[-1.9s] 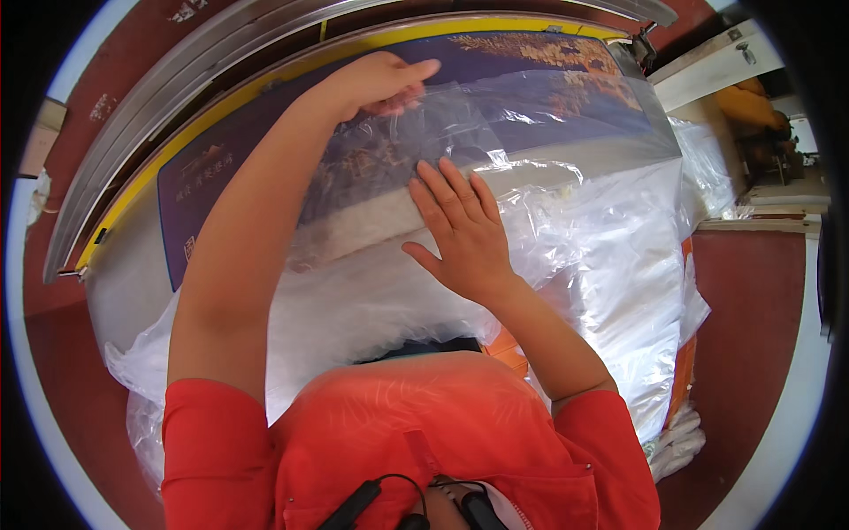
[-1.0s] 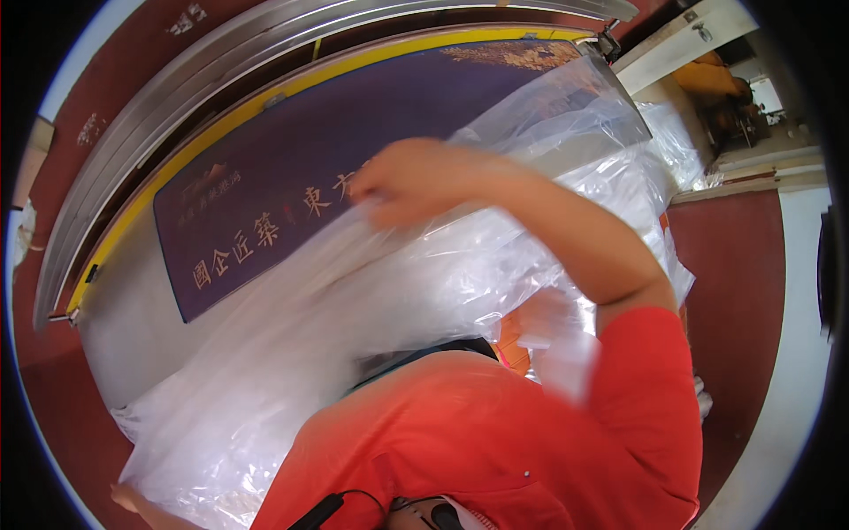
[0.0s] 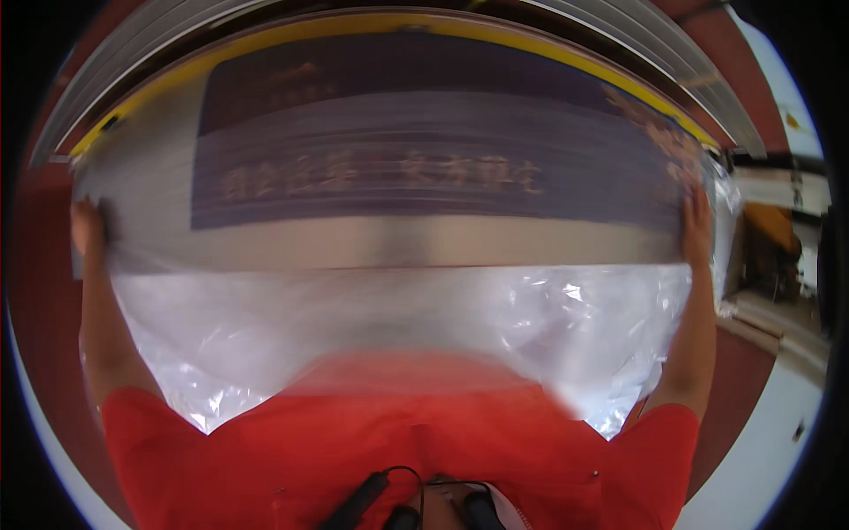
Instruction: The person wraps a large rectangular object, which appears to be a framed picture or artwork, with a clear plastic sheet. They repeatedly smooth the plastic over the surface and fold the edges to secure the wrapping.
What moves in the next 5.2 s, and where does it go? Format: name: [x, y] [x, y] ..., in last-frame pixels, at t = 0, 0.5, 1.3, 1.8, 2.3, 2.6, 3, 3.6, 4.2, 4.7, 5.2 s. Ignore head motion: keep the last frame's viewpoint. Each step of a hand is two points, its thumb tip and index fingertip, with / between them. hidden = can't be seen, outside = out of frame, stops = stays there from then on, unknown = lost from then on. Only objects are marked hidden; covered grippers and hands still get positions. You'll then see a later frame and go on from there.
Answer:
large clear plastic sheet: [398, 245] [289, 272] [234, 340] [336, 301] [384, 299] [431, 256] [402, 250] [393, 249] [390, 182] [379, 189] [382, 194]
left hand: [86, 197]/[82, 201] [100, 162]/[94, 165] [98, 165]/[104, 165] [100, 165]/[100, 170] [107, 163]/[104, 168] [98, 174]/[95, 183] [99, 177]/[98, 186] [50, 264]/[57, 248] [106, 105]/[107, 113] [108, 110]/[119, 112] [93, 117]/[98, 116]
right hand: [691, 205]/[698, 187] [600, 99]/[616, 69] outside [727, 326]/[725, 318] [778, 344]/[785, 347] [667, 254]/[701, 214] [602, 177]/[632, 144] [611, 121]/[620, 121] [659, 89]/[657, 101] [671, 104]/[661, 111] [626, 80]/[624, 85]

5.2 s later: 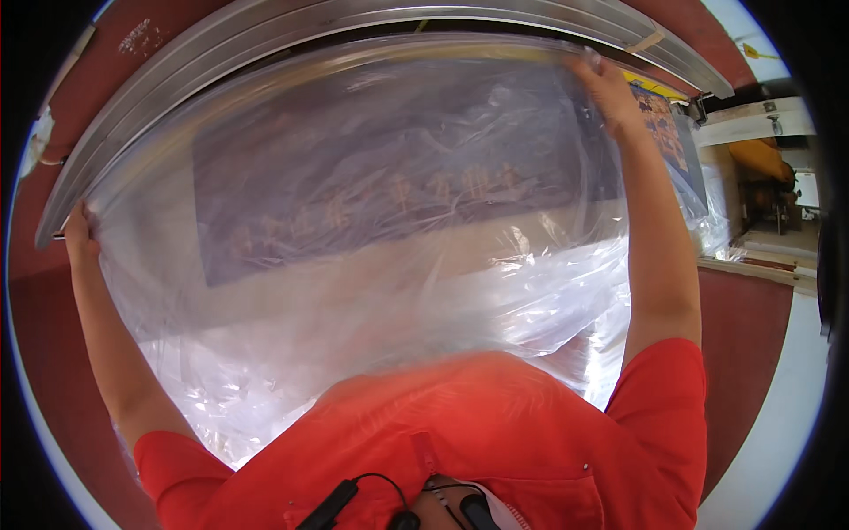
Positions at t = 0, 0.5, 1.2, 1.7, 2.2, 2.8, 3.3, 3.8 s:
large clear plastic sheet: [371, 225] [390, 255] [363, 276] [361, 297] [426, 311] [394, 287] [370, 302] [349, 300]
left hand: [79, 206]/[83, 205] [303, 74]/[301, 73] [115, 227]/[111, 233] [121, 209]/[114, 209] [121, 204]/[117, 206] [122, 253]/[120, 259] [119, 295]/[119, 296] [71, 354]/[71, 341]
right hand: [571, 57]/[571, 61] [485, 99]/[485, 109] [574, 187]/[594, 151] [592, 327]/[591, 309] [751, 255]/[755, 255] [586, 245]/[598, 202] [525, 167]/[535, 136] [554, 107]/[552, 118]

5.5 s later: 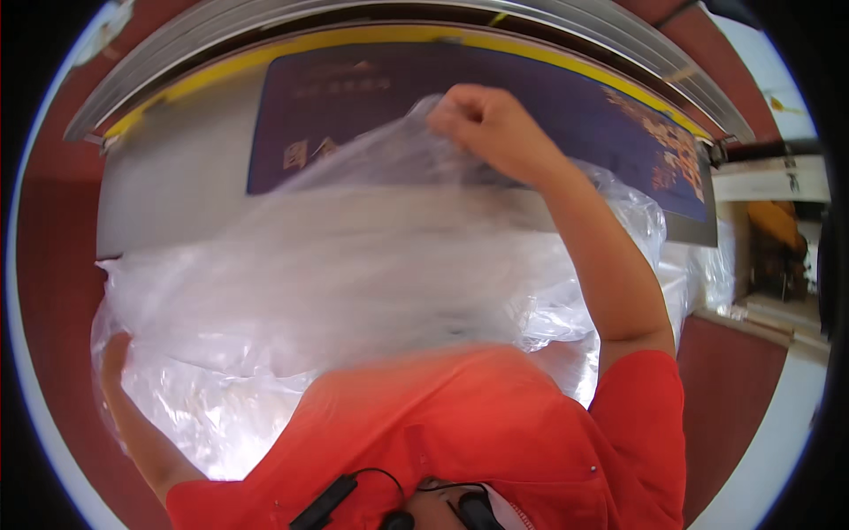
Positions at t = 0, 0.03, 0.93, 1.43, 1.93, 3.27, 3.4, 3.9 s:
large clear plastic sheet: [365, 265] [365, 272] [399, 353] [311, 334] [533, 245] [317, 265] [332, 290] [340, 267]
left hand: [115, 312]/[110, 297] [129, 337]/[120, 320] [408, 215]/[411, 206] [46, 254]/[49, 254] [229, 72]/[217, 79] [118, 184]/[119, 187] [121, 176]/[122, 177] [134, 169]/[130, 172]
right hand: [448, 110]/[465, 123] [416, 133]/[435, 144] [434, 296]/[406, 237] [553, 305]/[552, 286] [780, 330]/[807, 312] [303, 180]/[321, 159] [200, 321]/[237, 301] [727, 278]/[727, 242]

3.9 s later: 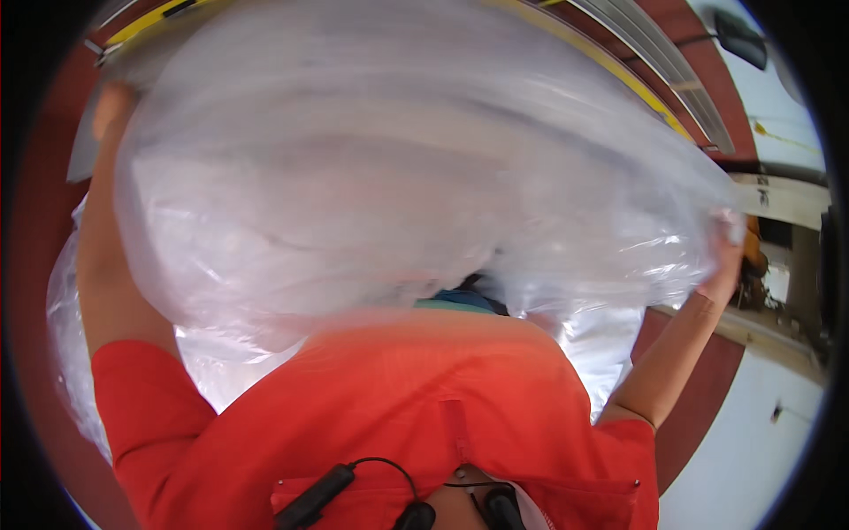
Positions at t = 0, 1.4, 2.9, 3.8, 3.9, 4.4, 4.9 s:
large clear plastic sheet: [398, 179] [393, 203] [388, 158] [384, 182] [401, 183] [333, 189] [376, 171]
left hand: [135, 76]/[128, 81] [85, 107]/[96, 105] [176, 18]/[168, 24] outside [480, 13]/[457, 15] [147, 96]/[135, 106] [150, 89]/[140, 102]
right hand: [713, 243]/[712, 217] [572, 100]/[586, 82] [647, 97]/[639, 101] [532, 51]/[529, 59] [536, 53]/[535, 60] [528, 172]/[535, 125] [554, 102]/[581, 77]

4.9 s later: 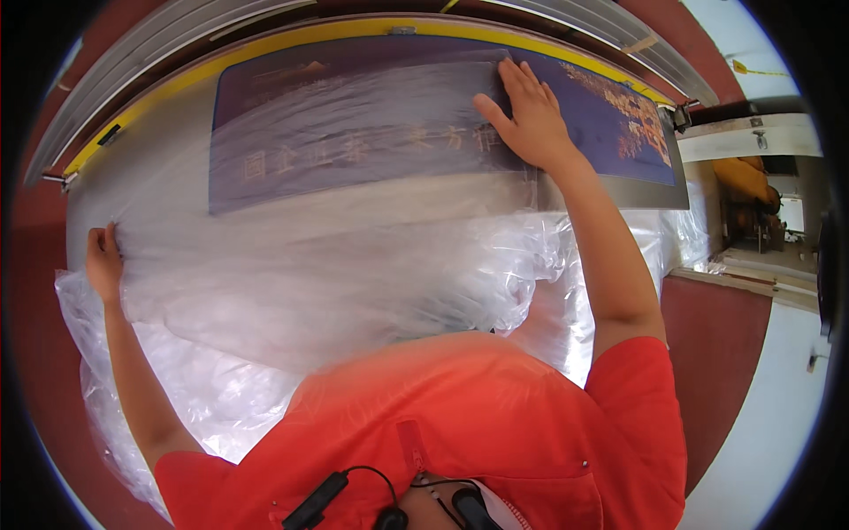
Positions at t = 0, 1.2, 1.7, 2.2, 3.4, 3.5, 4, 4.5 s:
large clear plastic sheet: [345, 219] [346, 182] [309, 195] [279, 233] [207, 372] stops
clear plastic sheet: hidden hidden hidden hidden hidden hidden [607, 300] [635, 291]
left hand: [108, 227]/[106, 238] [136, 94]/[128, 108] [124, 121]/[133, 117] [182, 401]/[183, 400] [129, 393]/[125, 389] [109, 396]/[104, 394] [356, 92]/[364, 60] [459, 172]/[475, 117]
right hand: [473, 116]/[501, 72] [556, 38]/[556, 51] [573, 46]/[557, 47] [564, 40]/[561, 52] [565, 276]/[575, 277] [565, 282]/[579, 281] [578, 245]/[591, 231] [504, 281]/[500, 279]

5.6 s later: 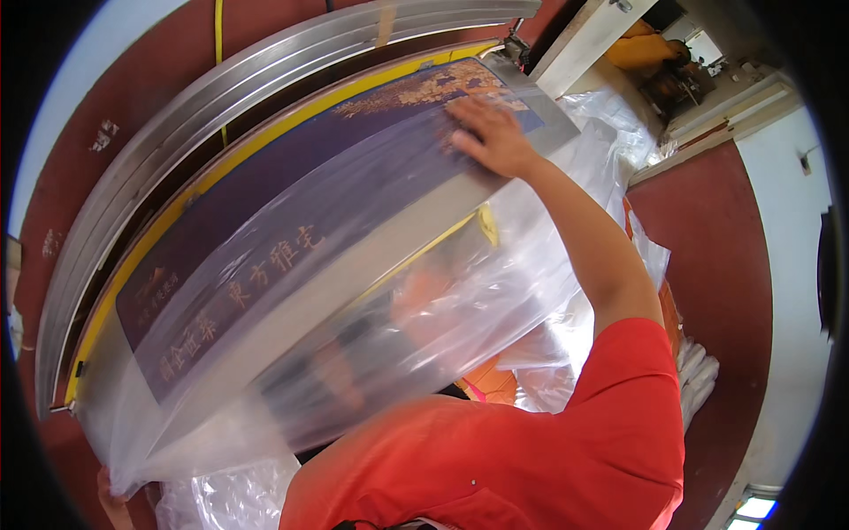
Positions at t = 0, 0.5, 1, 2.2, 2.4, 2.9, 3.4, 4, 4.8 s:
clear plastic sheet: [358, 298] [154, 421] [196, 406] [369, 324] [403, 323] [278, 249] stops
clear plastic sheet: hidden hidden hidden hidden hidden [603, 338] [587, 357] [477, 346] [228, 438]
right hand: [473, 126]/[483, 95] [466, 120]/[467, 89] [505, 109]/[507, 84] [499, 116]/[510, 94] [587, 201]/[601, 191] [578, 378]/[585, 359] [574, 340]/[575, 340] [615, 108]/[621, 134] [261, 239]/[279, 233]

